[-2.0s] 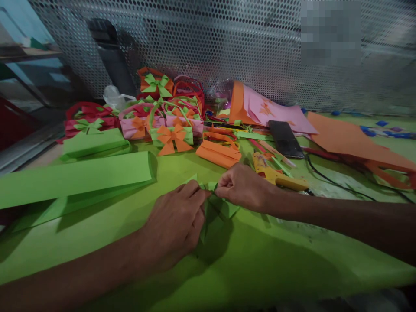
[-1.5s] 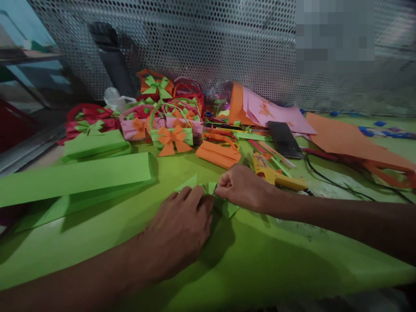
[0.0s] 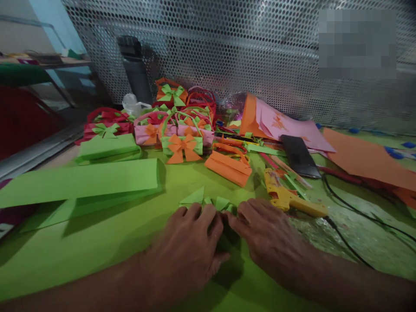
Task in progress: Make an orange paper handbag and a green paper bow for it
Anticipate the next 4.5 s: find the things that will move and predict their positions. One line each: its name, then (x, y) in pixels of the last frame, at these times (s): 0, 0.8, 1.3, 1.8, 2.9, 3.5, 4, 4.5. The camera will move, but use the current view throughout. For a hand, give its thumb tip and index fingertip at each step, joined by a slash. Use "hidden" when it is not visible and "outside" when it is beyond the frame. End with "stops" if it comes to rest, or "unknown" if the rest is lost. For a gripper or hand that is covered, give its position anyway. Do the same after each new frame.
green paper bow: (223, 211) (221, 214) (222, 212) (212, 222) (210, 220) (211, 222) (215, 216) (222, 220)
left hand: (225, 252)/(220, 226) (226, 254)/(219, 224) (217, 237)/(223, 210) (190, 199)/(184, 206) (189, 170)/(179, 190) (212, 198)/(223, 194) (204, 194)/(209, 187) (203, 220)/(207, 219)
right hand: (237, 225)/(231, 225) (237, 222)/(221, 213) (237, 225)/(224, 214) (242, 222)/(222, 214) (238, 217)/(221, 210) (230, 215)/(218, 210) (247, 202)/(225, 189) (252, 213)/(252, 220)

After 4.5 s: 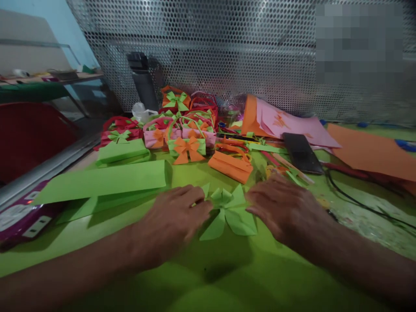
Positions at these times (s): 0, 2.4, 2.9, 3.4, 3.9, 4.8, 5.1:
green paper bow: (225, 212) (219, 210) (218, 212) (218, 210) (218, 211) stops
yellow hot glue gun: (318, 202) (273, 223) (272, 223) (275, 225) (281, 211) (288, 193) (291, 196)
left hand: (208, 212)/(211, 212) (206, 231)/(209, 230) (208, 232)/(210, 228) (208, 233)/(209, 231) (207, 230)/(210, 228) (198, 227)/(205, 230) (185, 231)/(204, 226)
right hand: (252, 205)/(253, 213) (273, 252)/(279, 261) (271, 250)/(277, 260) (274, 253)/(269, 241) unknown

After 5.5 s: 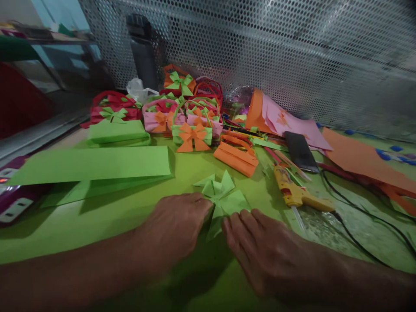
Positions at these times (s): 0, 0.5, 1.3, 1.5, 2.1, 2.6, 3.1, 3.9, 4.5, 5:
green paper bow: (222, 202) (221, 197) (224, 198) (223, 197) (216, 198) (215, 198) (215, 197) (217, 194) (220, 196) (220, 194)
right hand: (239, 248)/(229, 236) (246, 223)/(237, 228) (238, 221)/(237, 219) (236, 223)/(230, 221) (230, 215)/(243, 219) (229, 210)/(244, 212) (232, 209)/(245, 212) (230, 205)/(247, 213) (250, 207)/(246, 202) (236, 203)/(233, 194)

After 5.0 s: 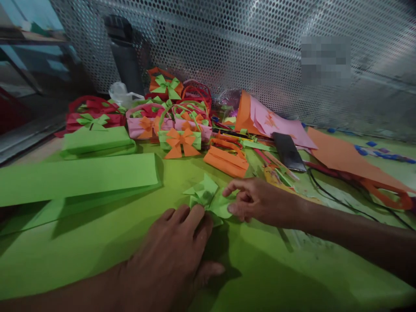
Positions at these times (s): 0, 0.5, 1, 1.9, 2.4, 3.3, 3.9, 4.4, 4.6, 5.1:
left hand: (220, 265)/(208, 231) (219, 265)/(209, 232) (218, 264)/(211, 230) (218, 260)/(212, 232) (217, 258)/(212, 232) (218, 265)/(206, 240) (222, 265)/(207, 235) (219, 263)/(208, 233) stops
right hand: (227, 210)/(225, 200) (229, 209)/(226, 208) (229, 205)/(225, 200) (226, 208)/(216, 205) (226, 212)/(221, 212) (225, 210)/(228, 215) (220, 209)/(226, 211) (218, 210)/(223, 211) stops

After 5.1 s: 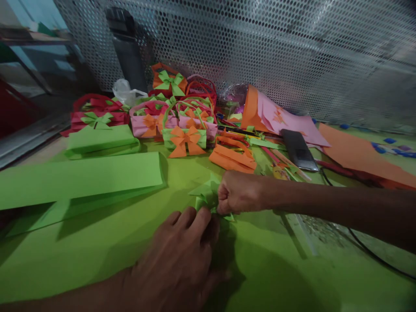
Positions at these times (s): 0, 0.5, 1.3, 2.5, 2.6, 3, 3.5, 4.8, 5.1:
left hand: (227, 266)/(216, 232) (226, 269)/(216, 228) (226, 263)/(218, 224) (224, 267)/(214, 233) (224, 268)/(215, 234) (226, 271)/(213, 233) (228, 271)/(209, 242) (225, 271)/(207, 257) (226, 267)/(209, 253)
right hand: (224, 210)/(229, 216) (220, 212)/(226, 213) (219, 213)/(223, 208) (220, 210)/(225, 217) (226, 213)/(228, 224) (236, 221)/(217, 218) (227, 226)/(220, 221) (236, 227)/(217, 219) (243, 225)/(217, 217)

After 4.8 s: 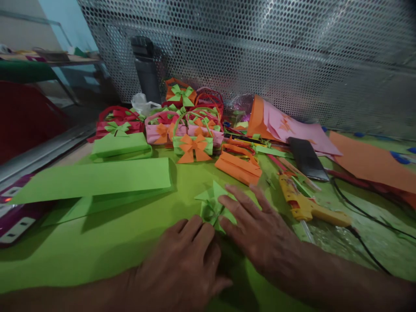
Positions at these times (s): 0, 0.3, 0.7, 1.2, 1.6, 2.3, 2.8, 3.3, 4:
green paper bow: (215, 209) (216, 209) (219, 208) (218, 208) (218, 208) (218, 209) (216, 211) (216, 207) (223, 203)
left hand: (228, 277)/(211, 261) (229, 272)/(212, 257) (220, 257)/(212, 247) unknown
right hand: (239, 233)/(221, 224) (247, 232)/(221, 223) (245, 202)/(230, 190) (245, 203)/(236, 194) (245, 194)/(233, 191) (234, 203)/(222, 189) (237, 237)/(229, 235) (243, 232)/(234, 235) (236, 218)/(236, 225)

